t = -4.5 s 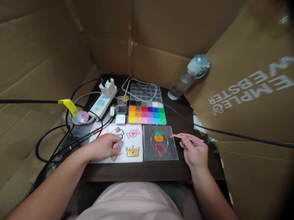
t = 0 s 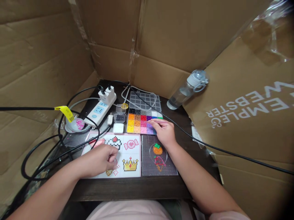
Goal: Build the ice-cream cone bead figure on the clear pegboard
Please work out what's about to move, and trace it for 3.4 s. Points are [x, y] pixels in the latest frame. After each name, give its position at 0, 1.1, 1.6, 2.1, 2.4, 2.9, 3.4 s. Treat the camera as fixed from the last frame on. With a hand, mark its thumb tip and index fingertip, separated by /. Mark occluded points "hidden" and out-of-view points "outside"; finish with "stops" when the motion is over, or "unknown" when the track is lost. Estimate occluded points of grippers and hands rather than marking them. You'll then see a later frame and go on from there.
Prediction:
pink tweezers: [158, 122] [188, 173] [187, 172] [186, 172] [186, 172] [183, 172] hidden
left hand: [114, 166]/[108, 162] [117, 166]/[106, 162] [116, 165]/[107, 165] [111, 169]/[101, 170] [113, 168]/[99, 171] [113, 166]/[100, 168] [112, 169]/[101, 168]
right hand: [151, 121]/[148, 122] [179, 169]/[175, 169] unknown

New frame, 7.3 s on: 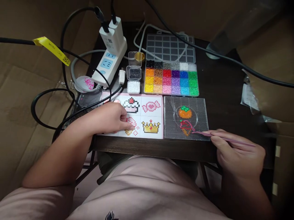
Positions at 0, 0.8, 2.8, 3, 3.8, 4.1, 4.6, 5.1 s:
pink tweezers: [224, 137] [224, 138] [225, 138] [225, 137] [244, 138] [249, 138] [248, 134] [246, 134]
right hand: [209, 134]/[209, 132] [208, 133]/[210, 133] [211, 133]/[205, 133] [211, 133]/[207, 133] [238, 136]/[234, 135] [252, 135]/[246, 134] [250, 134]/[248, 131] [242, 134]/[242, 130]

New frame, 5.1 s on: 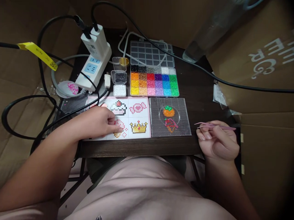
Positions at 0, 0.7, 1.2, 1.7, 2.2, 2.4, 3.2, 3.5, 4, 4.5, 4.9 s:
pink tweezers: [215, 126] [210, 129] [212, 111] [192, 82] [168, 78] stops
right hand: [213, 126]/[212, 123] [201, 127]/[204, 126] [201, 110]/[201, 108] [180, 83]/[176, 86] [157, 77]/[155, 79] [157, 80]/[155, 81] stops

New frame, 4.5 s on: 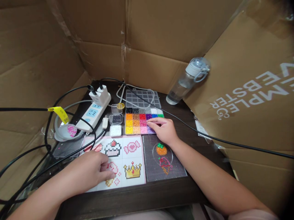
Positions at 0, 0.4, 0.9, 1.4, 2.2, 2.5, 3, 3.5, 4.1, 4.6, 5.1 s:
pink tweezers: [156, 122] [156, 122] [157, 122] [159, 122] [158, 122] [157, 123] [158, 123] [175, 129] [192, 165] [192, 169] [193, 173]
right hand: [148, 122]/[146, 122] [148, 122]/[147, 123] [149, 122]/[148, 123] [151, 122]/[150, 123] [150, 123]/[148, 123] [149, 123]/[148, 124] [150, 123]/[148, 124] [161, 128]/[163, 129] [185, 166]/[187, 164] [183, 168]/[182, 168] [182, 172]/[181, 174]

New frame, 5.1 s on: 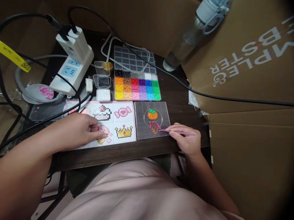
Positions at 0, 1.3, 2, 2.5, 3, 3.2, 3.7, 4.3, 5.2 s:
pink tweezers: [178, 131] [180, 129] [157, 87] [149, 86] [148, 87] [149, 86] [178, 108] [181, 132] [179, 132]
right hand: [169, 131]/[168, 133] [171, 130]/[174, 129] [147, 88]/[146, 89] [140, 86]/[138, 86] [139, 87]/[138, 87] [139, 86]/[138, 86] [169, 107]/[166, 107] [172, 132]/[170, 133] [170, 132]/[168, 132]

